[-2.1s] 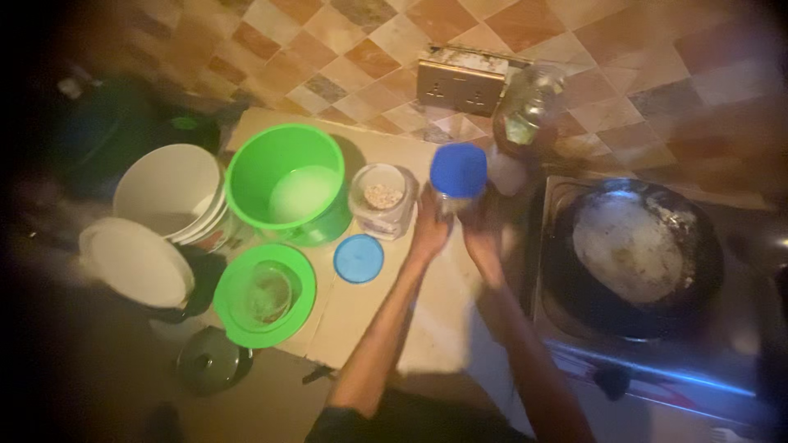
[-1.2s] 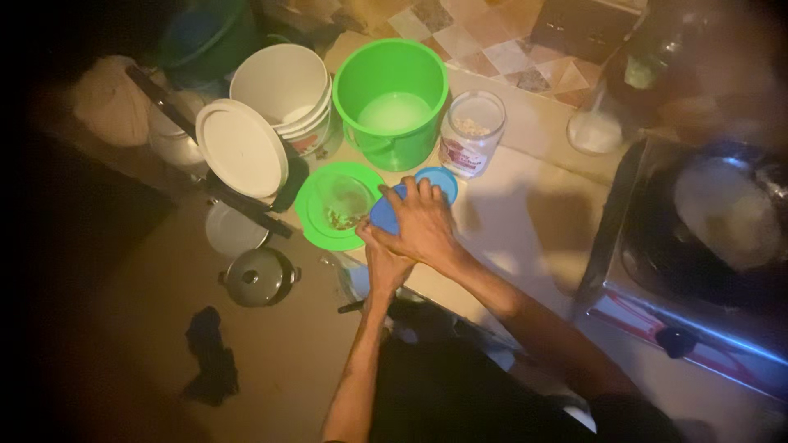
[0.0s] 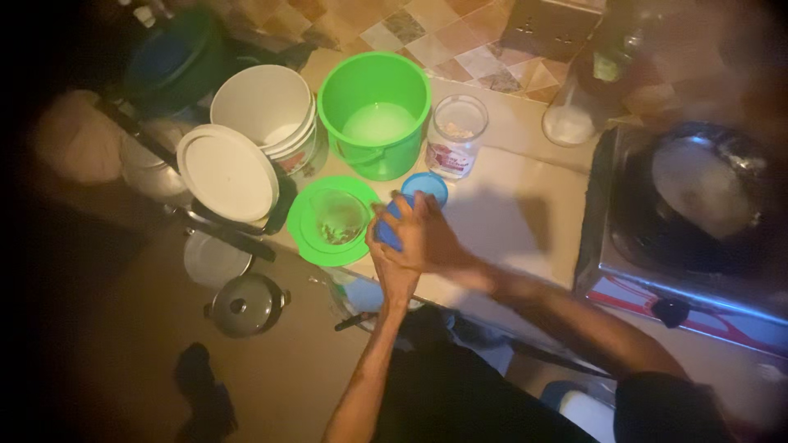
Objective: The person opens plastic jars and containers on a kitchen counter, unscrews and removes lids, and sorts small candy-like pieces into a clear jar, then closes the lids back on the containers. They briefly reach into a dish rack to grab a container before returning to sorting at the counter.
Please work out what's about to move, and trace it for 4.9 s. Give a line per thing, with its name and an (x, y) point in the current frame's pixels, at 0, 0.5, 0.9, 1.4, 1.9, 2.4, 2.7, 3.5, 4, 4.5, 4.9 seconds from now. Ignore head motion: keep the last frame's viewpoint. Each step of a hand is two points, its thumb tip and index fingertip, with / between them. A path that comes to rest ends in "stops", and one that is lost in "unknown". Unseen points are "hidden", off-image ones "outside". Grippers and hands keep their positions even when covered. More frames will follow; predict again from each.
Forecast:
dark blue square lid: (394, 221) (424, 232) (505, 158) (530, 123) (530, 113) stops
clear square ribbed jar: (411, 262) (423, 264) (488, 196) (513, 159) (513, 152) stops
small clear jar: (618, 49) (618, 49) (618, 49) (622, 36) (631, 106) (552, 201) (535, 189) stops
round brown lid: hidden hidden hidden (643, 50) (643, 50) (643, 50) (643, 50) (659, 10) (477, 173) (428, 206) (399, 204)
clear round jar of white powder: (571, 114) (571, 114) (571, 114) (571, 114) (571, 114) (571, 114) (572, 120) (597, 82) (451, 215) (418, 243) (398, 237)
green sachet: (609, 64) (609, 64) (609, 64) (611, 55) (584, 128) (561, 193) hidden hidden hidden hidden hidden
left hand: (423, 248)/(373, 224) (449, 264)/(408, 211) (498, 205)/(475, 169) (552, 139)/(526, 101) (620, 146)/(605, 89) (551, 225)/(535, 179) (591, 135)/(570, 108) (622, 25)/(601, 9) (478, 229)/(446, 168) (450, 245)/(399, 195) (422, 233)/(372, 193)
right hand: (381, 249)/(371, 205) (431, 269)/(416, 203) (490, 182)/(515, 126) (600, 70)/(666, 44) (610, 122)/(685, 88) (539, 221)/(563, 199) (612, 117)/(653, 100) (629, 57)/outside (465, 210)/(483, 152) (422, 232)/(442, 182) (428, 200)/(427, 189)

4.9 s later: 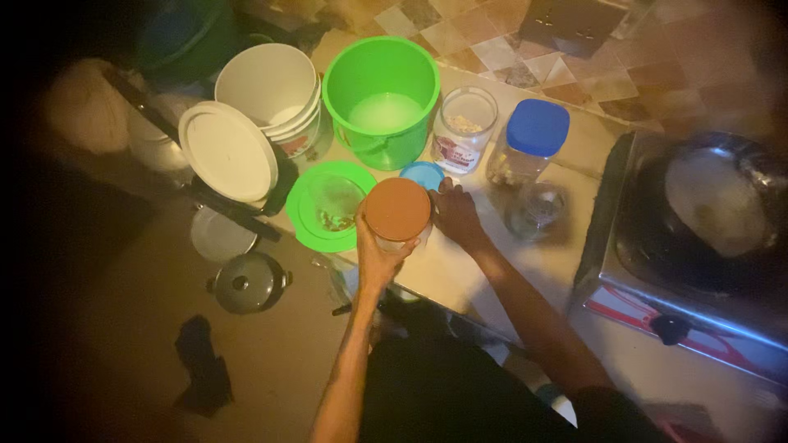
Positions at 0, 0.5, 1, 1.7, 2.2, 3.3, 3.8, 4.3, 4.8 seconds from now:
round brown lid: (396, 209) (402, 189) (408, 161) (407, 160) (400, 155) (406, 164) (404, 176) (418, 165) (417, 245)
clear round jar of white powder: (395, 241) (401, 221) (412, 198) (410, 197) (412, 199) (419, 203) (415, 199) (411, 195) (415, 182)
round light blue lid: (422, 178) (442, 175) (453, 164) (450, 162) (456, 160) stops
left hand: (418, 241)/(370, 196) (419, 223)/(375, 174) (420, 202)/(384, 145) (426, 201)/(374, 151) (420, 172)/(379, 146) (431, 201)/(399, 147) (434, 193)/(383, 175) (432, 219)/(399, 161) (404, 253)/(392, 231)
right hand: (430, 205)/(430, 193) (451, 200)/(453, 191) (451, 191)/(461, 177) (447, 167)/(452, 157) (384, 182)/(394, 131) (406, 192)/(385, 157) (394, 203)/(391, 151) (424, 200)/(408, 157) (449, 238)/(425, 232)

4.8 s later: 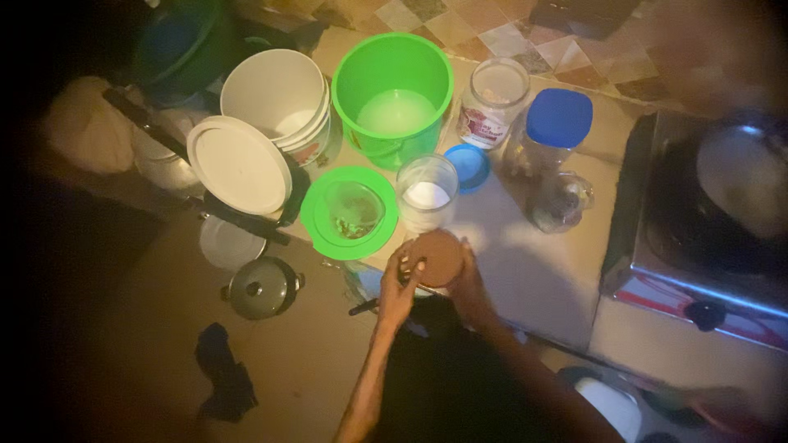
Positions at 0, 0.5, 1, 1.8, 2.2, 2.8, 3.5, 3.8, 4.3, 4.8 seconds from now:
dark blue square lid: (559, 117) (559, 117) (559, 117) (559, 117) (559, 117) (559, 117) (561, 226) (483, 258) (498, 225) (513, 201)
clear square ribbed jar: (534, 156) (534, 156) (534, 156) (534, 156) (534, 156) (534, 156) (531, 256) (462, 286) (477, 253) (482, 226)
small clear jar: (560, 202) (560, 202) (560, 202) (572, 207) (519, 219) (510, 209) (509, 201) (509, 201) (532, 190) (628, 177)
round brown lid: (435, 257) (414, 262) (416, 265) (430, 260) stops
red sachet: hidden hidden hidden hidden hidden (517, 228) (587, 187) stops
green sachet: hidden hidden hidden (565, 202) (513, 215) (510, 201) (511, 195) (511, 195) hidden hidden
bunch of small yellow wrapped cubes: (524, 173) (524, 173) (524, 173) (524, 173) (524, 173) (524, 173) (529, 257) (515, 258) (489, 259) hidden
left hand: (421, 266)/(407, 243) (421, 287)/(395, 246) (420, 288)/(395, 247) (559, 222)/(532, 192) (512, 234)/(481, 208) (522, 234)/(483, 195) (564, 273)/(526, 218) (502, 285)/(445, 247) (514, 256)/(463, 210) (527, 210)/(474, 190)
right hand: (466, 249)/(440, 242) (412, 280)/(428, 244) (421, 287)/(429, 249) (559, 218)/(595, 177) (516, 237)/(536, 196) (528, 203)/(553, 175) (532, 257)/(559, 216) (521, 283)/(521, 225) (516, 203)/(517, 170) (491, 227)/(497, 179)

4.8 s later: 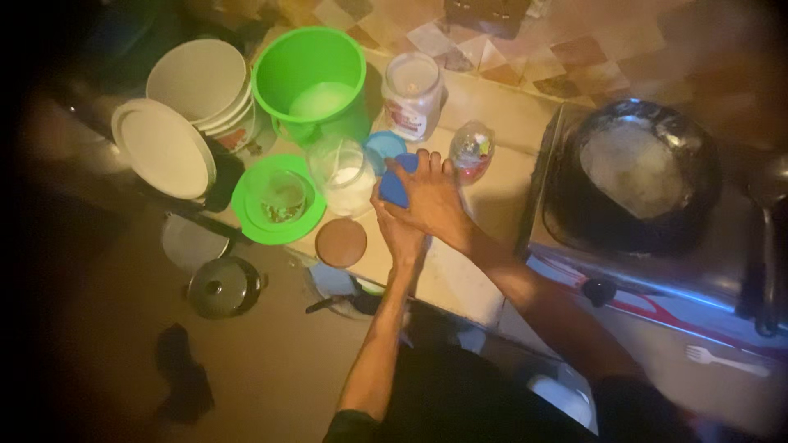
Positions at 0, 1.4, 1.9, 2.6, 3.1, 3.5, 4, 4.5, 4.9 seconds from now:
dark blue square lid: (399, 181) (472, 206) stops
clear square ribbed jar: (399, 212) (414, 235) (416, 183) (421, 189) (412, 158) (394, 248) (381, 245) (391, 225) (391, 225)
red sachet: (469, 171) (469, 171) (469, 171) (469, 171) (469, 171) (469, 171) (469, 171) (458, 155) (450, 143)
bunch of small yellow wrapped cubes: hidden (416, 236) (398, 153) (421, 204) stops
left hand: (426, 192)/(380, 175) (370, 236)/(417, 237) (413, 202)/(376, 167) (423, 224)/(390, 177) (410, 207)/(361, 166) (406, 290)/(362, 225) (403, 271)/(367, 228) (455, 292)/(438, 267) (449, 160)/(466, 170)
right hand: (388, 208)/(393, 162) (428, 222)/(421, 206) (424, 212)/(449, 167) (421, 227)/(458, 176) (449, 219)/(456, 136) (416, 270)/(381, 210) (367, 258)/(337, 217) (471, 162)/(486, 108) (480, 158)/(502, 137)

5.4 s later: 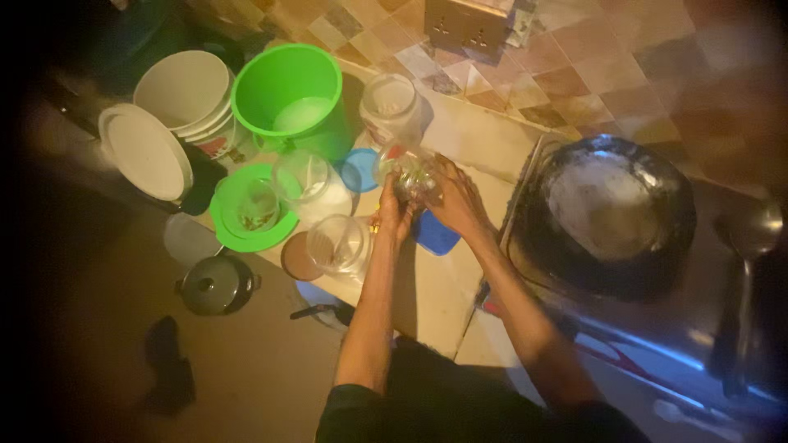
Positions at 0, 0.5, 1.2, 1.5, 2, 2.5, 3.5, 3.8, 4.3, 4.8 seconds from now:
small clear jar: (410, 172) (416, 160) (397, 154) (409, 155) (402, 163) (396, 159) (427, 169) (417, 170) stops
red sachet: (396, 153) (402, 143) (388, 162) (407, 160) (408, 170) (396, 164) (450, 147) (442, 153) (321, 226) (340, 256)
green sachet: (408, 176) (412, 165) (431, 169) (453, 181) (488, 170) stops
left hand: (392, 170)/(405, 164) (409, 163)/(417, 161) (410, 159)/(373, 155) (429, 170)/(381, 150) (417, 174)/(366, 164) (392, 161)/(393, 165) (404, 172)/(432, 180) (409, 186)/(439, 202) (295, 245)/(284, 233) (318, 265)/(306, 242)
right hand: (420, 197)/(426, 161) (448, 174)/(441, 160) (449, 179)/(461, 178) (467, 187)/(471, 188) (450, 178)/(451, 169) (421, 181)/(437, 183) (461, 150)/(468, 160) (451, 149)/(456, 157) (333, 223)/(331, 213) (348, 250)/(340, 247)

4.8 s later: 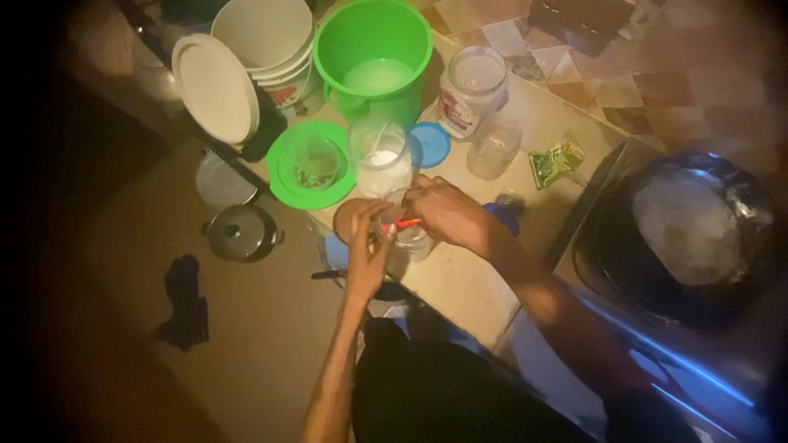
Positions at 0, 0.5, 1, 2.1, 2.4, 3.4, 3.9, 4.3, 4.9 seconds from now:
red sachet: (404, 224) (409, 231) (409, 231) (417, 231) stops
left hand: (395, 229)/(386, 204) (391, 233)/(384, 204) (473, 303)/(477, 283) (410, 237)/(393, 210) (411, 239)/(393, 212) (415, 238)/(397, 202) stops
right hand: (420, 220)/(412, 215) (425, 203)/(416, 194) (430, 217)/(433, 205) (455, 183)/(449, 176) (436, 215)/(433, 206) (448, 203)/(444, 194) (452, 174)/(450, 168) (448, 204)/(449, 195) (460, 186)/(460, 184)

